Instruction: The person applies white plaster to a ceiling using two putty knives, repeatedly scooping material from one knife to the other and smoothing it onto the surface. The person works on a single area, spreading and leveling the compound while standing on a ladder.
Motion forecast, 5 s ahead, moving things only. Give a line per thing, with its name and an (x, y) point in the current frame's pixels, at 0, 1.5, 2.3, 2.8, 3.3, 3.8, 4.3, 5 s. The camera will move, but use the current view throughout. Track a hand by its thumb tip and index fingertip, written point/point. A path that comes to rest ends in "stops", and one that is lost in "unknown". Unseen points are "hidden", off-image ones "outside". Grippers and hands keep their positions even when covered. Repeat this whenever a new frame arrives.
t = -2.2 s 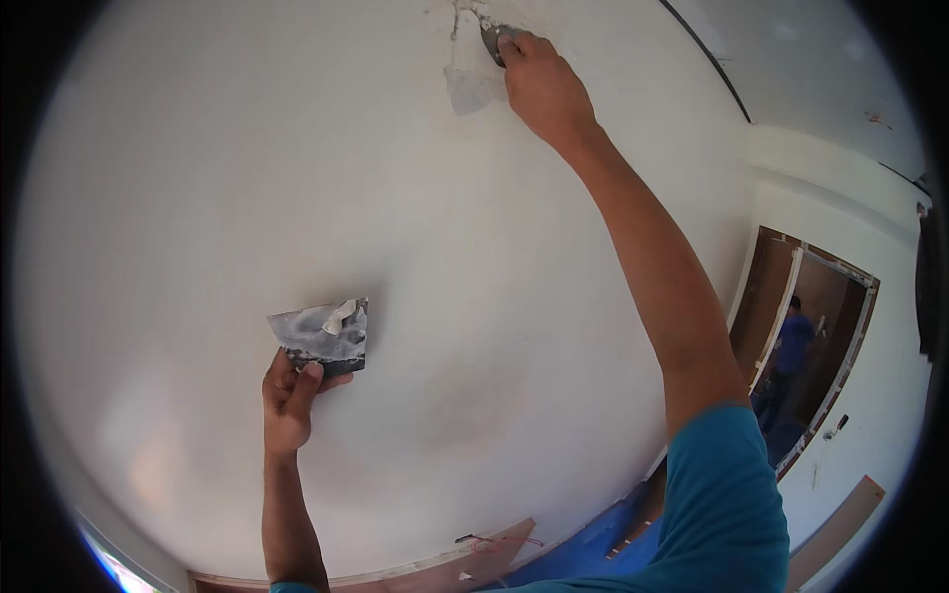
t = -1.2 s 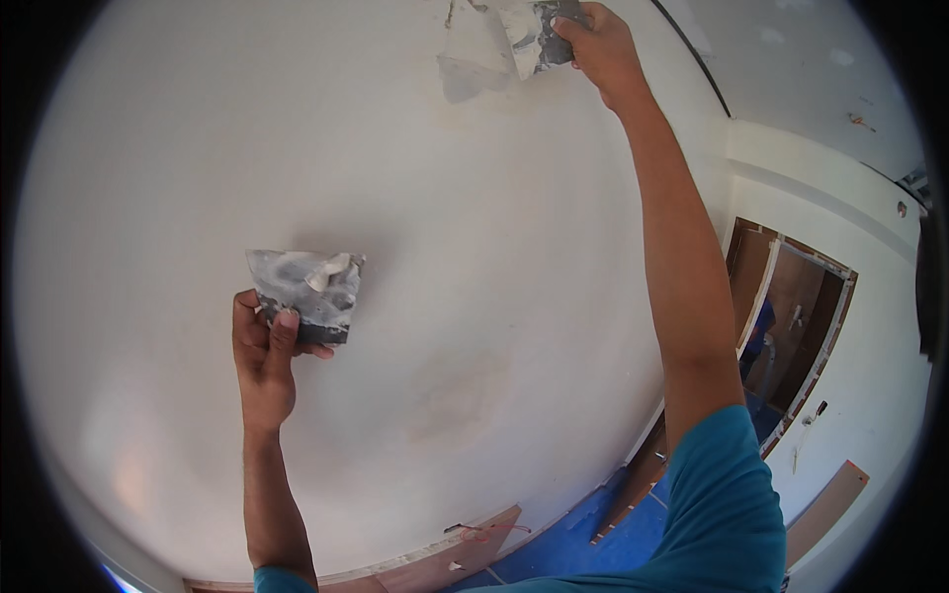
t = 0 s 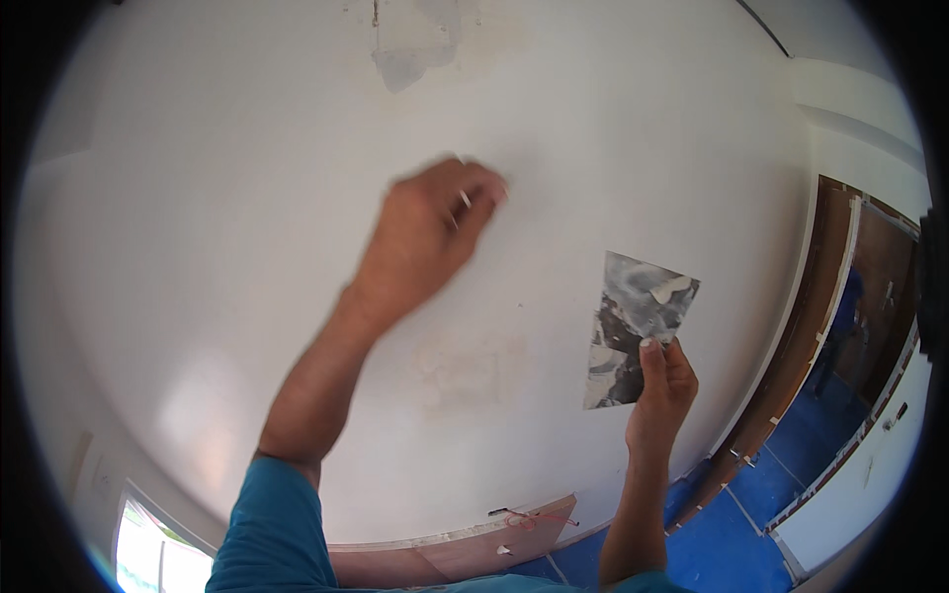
metal putty knife: (647, 296) (727, 355) (728, 348) (735, 353) (737, 353) (742, 355) (736, 330) (744, 357)
plaster-coated putty knife: (612, 371) (684, 406) (685, 405) (687, 409) (691, 407) (698, 408) (695, 398) (697, 410)
left hand: (488, 191)/(489, 188) outside outside outside outside (344, 2)/outside (374, 86)/(402, 80) outside
right hand: (648, 340)/(641, 360) (721, 393)/(714, 381) (723, 386)/(717, 373) (725, 393)/(719, 380) (731, 391)/(725, 380) (734, 392)/(732, 379) (739, 374)/(728, 361) (736, 396)/(731, 382)

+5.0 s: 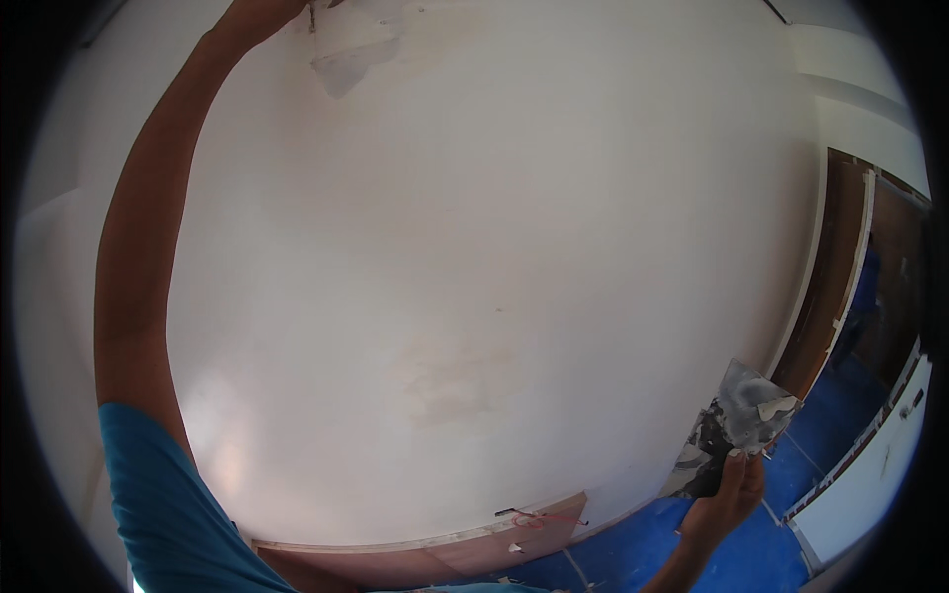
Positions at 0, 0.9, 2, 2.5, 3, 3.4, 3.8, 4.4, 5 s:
metal putty knife: (755, 406) (751, 400) (762, 410) (763, 414) (763, 416) (761, 406) (762, 407) (755, 407) (727, 410)
plaster-coated putty knife: (697, 464) (695, 463) (702, 466) (702, 469) (703, 469) (702, 465) (708, 464) (702, 465) (686, 486)
left hand: outside (315, 293)/(299, 303) outside outside outside outside outside (275, 56)/(270, 55) (608, 502)/(606, 467)
right hand: (740, 453)/(738, 433) (740, 448)/(735, 427) (748, 456)/(745, 434) (747, 459)/(745, 438) (748, 457)/(748, 438) (749, 454)/(748, 430) (751, 451)/(748, 432) (742, 455)/(739, 435) (724, 456)/(713, 452)

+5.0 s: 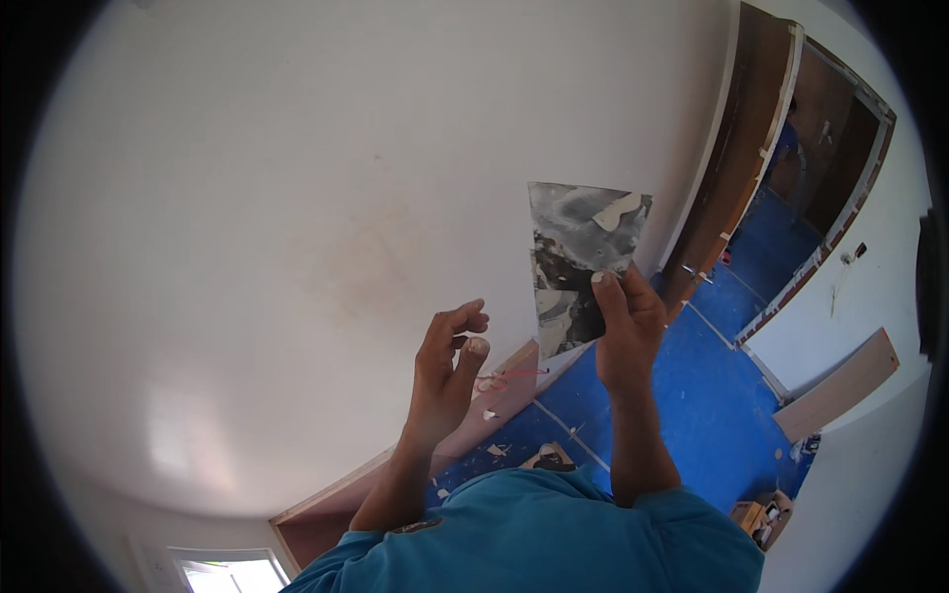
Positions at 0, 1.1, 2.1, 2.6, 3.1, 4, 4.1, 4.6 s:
metal putty knife: (590, 227) (526, 328) (504, 325) (517, 332) (541, 334) (466, 299) (353, 251) (278, 83)
plaster-coated putty knife: (566, 314) (551, 357) (603, 332) (610, 343) (592, 345) (620, 151) (638, 11) hidden
left hand: (485, 342)/(478, 308) (530, 339)/(525, 329) (515, 348)/(517, 348) (515, 352)/(521, 341) (524, 364)/(530, 334) (438, 325)/(442, 312) (338, 272)/(348, 261) (266, 101)/(270, 105)
right hand: (601, 277)/(589, 274) (561, 339)/(558, 333) (621, 322)/(609, 316) (636, 334)/(621, 333) (607, 340)/(597, 330) (645, 143)/(632, 125) (655, 19)/(645, 7) unknown

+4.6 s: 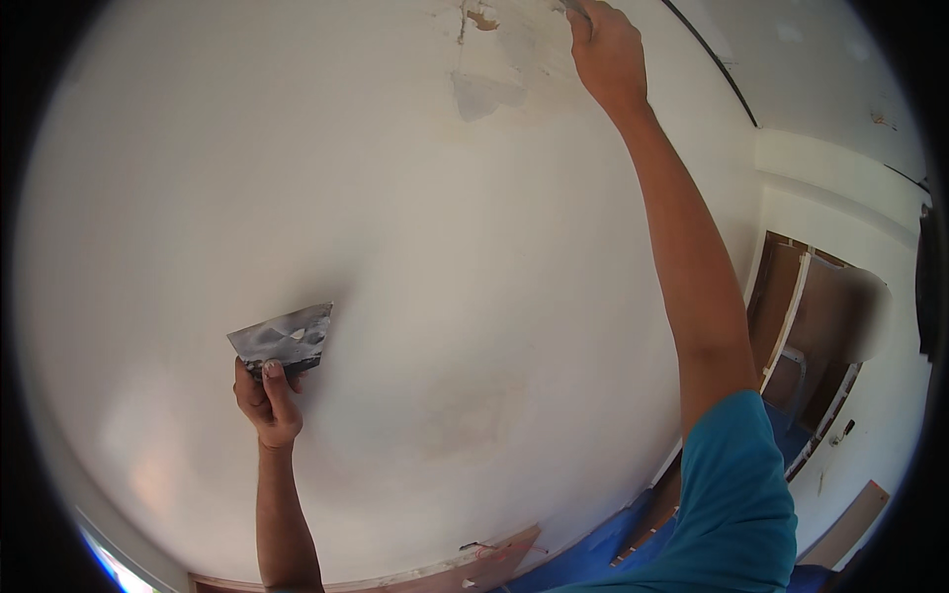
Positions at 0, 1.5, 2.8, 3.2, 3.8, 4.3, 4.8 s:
metal putty knife: (283, 341) (304, 376) (293, 395) (291, 401) (285, 414) (281, 422) (275, 425)
plaster-coated putty knife: (569, 12) (473, 32) (435, 20) (428, 60) (383, 79) (419, 32) (373, 90)
left hand: (268, 363)/(272, 357) (285, 395)/(280, 379) (279, 413)/(271, 400) (275, 417)/(268, 409) (270, 425)/(264, 426) (266, 435)/(260, 434) (260, 438)/(256, 436)
right hand: (574, 18)/outside (487, 43)/(496, 41) (447, 15)/outside (451, 70)/(433, 44) (407, 106)/(400, 79) (423, 14)/(402, 4) (426, 102)/(390, 85)

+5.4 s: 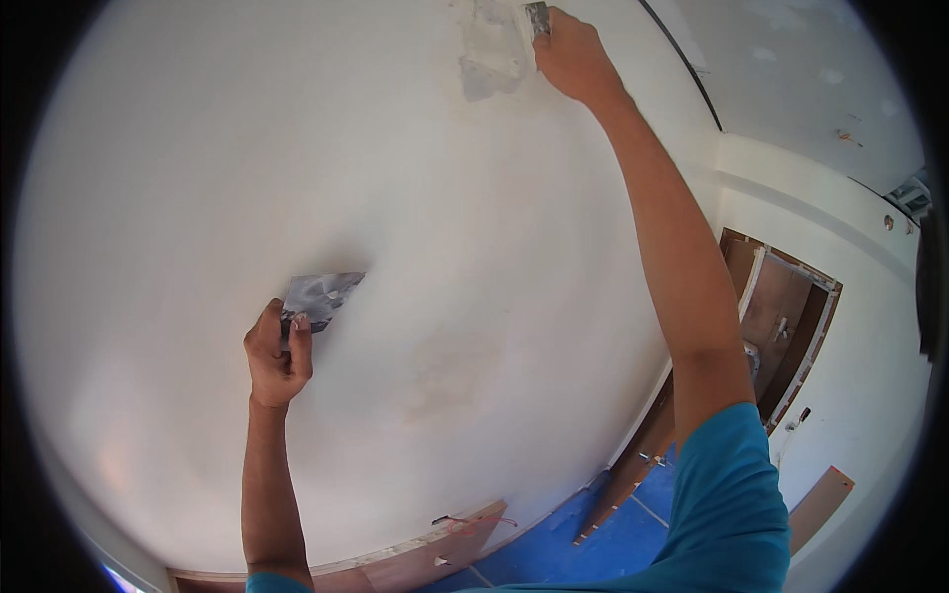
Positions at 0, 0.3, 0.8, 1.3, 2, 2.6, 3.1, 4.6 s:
metal putty knife: (317, 299) (323, 300) (322, 301) (317, 306) (290, 314) (289, 308) (335, 373) (334, 374)
plaster-coated putty knife: (532, 21) (521, 23) hidden hidden (509, 56) (574, 146) (586, 258) (603, 11)
left hand: (297, 316)/(291, 316) (300, 318)/(293, 314) (299, 318)/(297, 317) (294, 324)/(289, 321) (273, 330)/(270, 329) (276, 325)/(273, 340) (325, 387)/(324, 392) (321, 384)/(317, 394)
right hand: (558, 42)/(538, 30) (526, 2)/(530, 2) outside outside (548, 60)/(515, 48) (591, 168)/(581, 153) (589, 274)/(583, 263) (616, 27)/(615, 14)

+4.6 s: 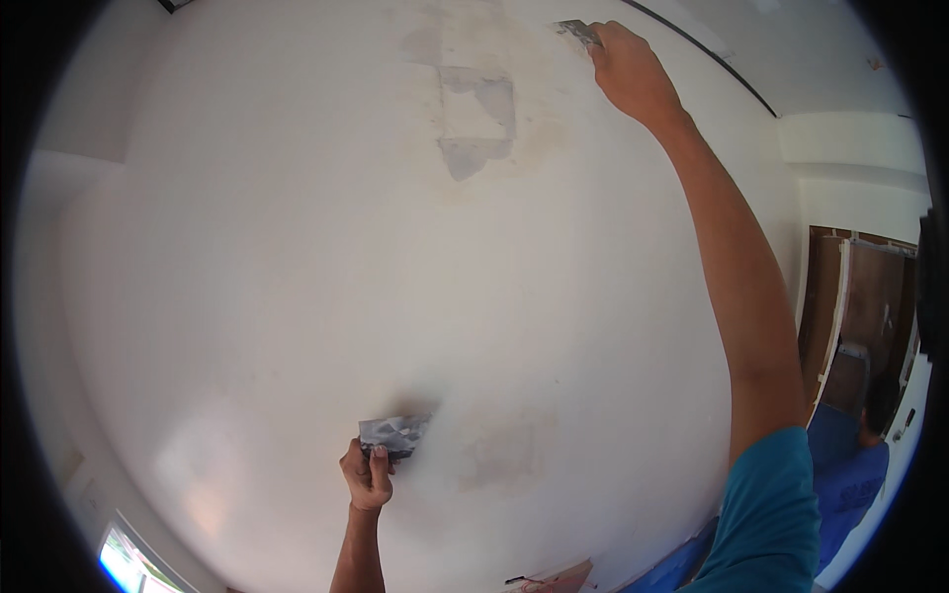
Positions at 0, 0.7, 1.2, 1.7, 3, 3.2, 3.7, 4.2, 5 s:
metal putty knife: (393, 436) (400, 443) (406, 446) (408, 449) (401, 444) (397, 442) (393, 436) (398, 435) (406, 436)
plaster-coated putty knife: (575, 33) hidden hidden hidden (506, 40) (584, 94) (580, 49) hidden hidden
right hand: (593, 44)/(590, 31) outside outside outside (545, 40)/(522, 34) (611, 95)/(593, 83) (615, 55)/(598, 42) (525, 2)/outside outside

